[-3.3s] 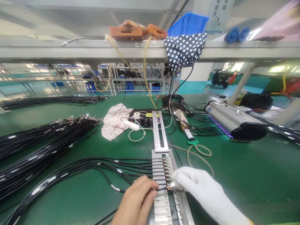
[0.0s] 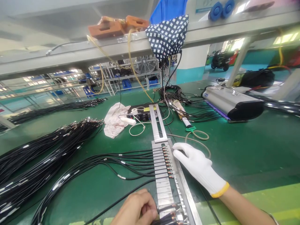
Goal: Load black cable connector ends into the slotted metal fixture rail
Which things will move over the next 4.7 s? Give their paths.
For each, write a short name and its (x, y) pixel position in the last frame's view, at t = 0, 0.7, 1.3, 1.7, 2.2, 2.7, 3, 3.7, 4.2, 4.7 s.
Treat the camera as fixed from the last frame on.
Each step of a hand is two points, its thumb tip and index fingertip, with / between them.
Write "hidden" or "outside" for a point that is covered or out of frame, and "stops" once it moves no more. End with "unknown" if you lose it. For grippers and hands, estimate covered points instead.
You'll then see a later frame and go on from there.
right hand: (177, 152)/(173, 150) (176, 153)/(172, 152) (176, 158)/(171, 157) (175, 171)/(174, 178) (173, 173)/(171, 181) (172, 175)/(171, 182) (174, 174)/(172, 182) (171, 174)/(171, 182) stops

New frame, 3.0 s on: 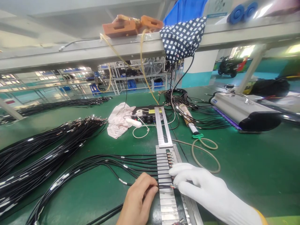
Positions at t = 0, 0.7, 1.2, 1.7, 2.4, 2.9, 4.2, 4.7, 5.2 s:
black cable with metal connector: (111, 215) (112, 215) (112, 215) (114, 222) (113, 221) (114, 221) (119, 218) (119, 212) (119, 214)
left hand: (155, 186)/(157, 192) (155, 188)/(159, 193) (157, 191)/(164, 188) (160, 190)/(165, 192) (154, 193)/(162, 187) (155, 199)/(167, 190) (158, 194)/(165, 195) (163, 192)/(168, 195) (165, 192)/(169, 197)
right hand: (181, 185)/(177, 193) (178, 184)/(177, 193) (178, 184)/(177, 195) (178, 183)/(176, 193) (177, 185)/(178, 197) (177, 185)/(179, 195) (184, 167)/(179, 173) (185, 168)/(181, 174) (184, 171)/(179, 175)

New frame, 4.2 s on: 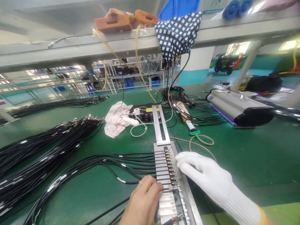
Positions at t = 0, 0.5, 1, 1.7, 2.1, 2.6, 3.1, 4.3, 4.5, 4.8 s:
black cable with metal connector: (117, 217) (117, 210) (117, 213) (119, 213) (121, 209) (121, 206) (168, 182) stops
left hand: (156, 191)/(163, 192) (161, 189)/(166, 192) (163, 188)/(167, 193) (162, 187)/(166, 191) (160, 182)/(164, 187) (156, 183)/(163, 181) (158, 184)/(171, 179) unknown
right hand: (181, 164)/(176, 170) (182, 164)/(178, 171) (181, 168)/(177, 172) (180, 168)/(176, 168) (181, 169)/(176, 173) (179, 175)/(175, 180) (180, 177)/(172, 179) stops

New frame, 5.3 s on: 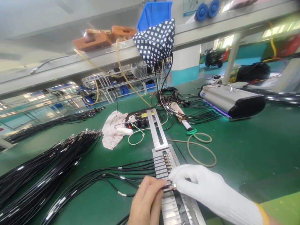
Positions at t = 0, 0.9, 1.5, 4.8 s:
black cable with metal connector: (166, 188) outside outside outside
left hand: (159, 193)/(167, 184) (165, 196)/(172, 200) (166, 196)/(171, 201) outside
right hand: (178, 182)/(175, 190) (181, 170)/(177, 174) (178, 182)/(170, 174) unknown

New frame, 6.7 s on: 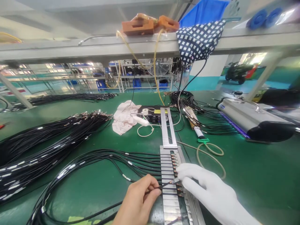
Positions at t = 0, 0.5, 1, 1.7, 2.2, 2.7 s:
black cable with metal connector: (164, 185) (165, 188) (165, 191) (167, 197) (168, 197) (170, 198)
left hand: (158, 189)/(157, 196) (158, 187)/(156, 200) (159, 189)/(156, 204) (162, 191)/(159, 202) (162, 191)/(160, 200) (165, 194)/(163, 202)
right hand: (185, 180)/(179, 183) (182, 179)/(178, 184) (181, 180)/(178, 187) (189, 169)/(181, 172) (188, 169)/(182, 172) (187, 173)/(183, 178)

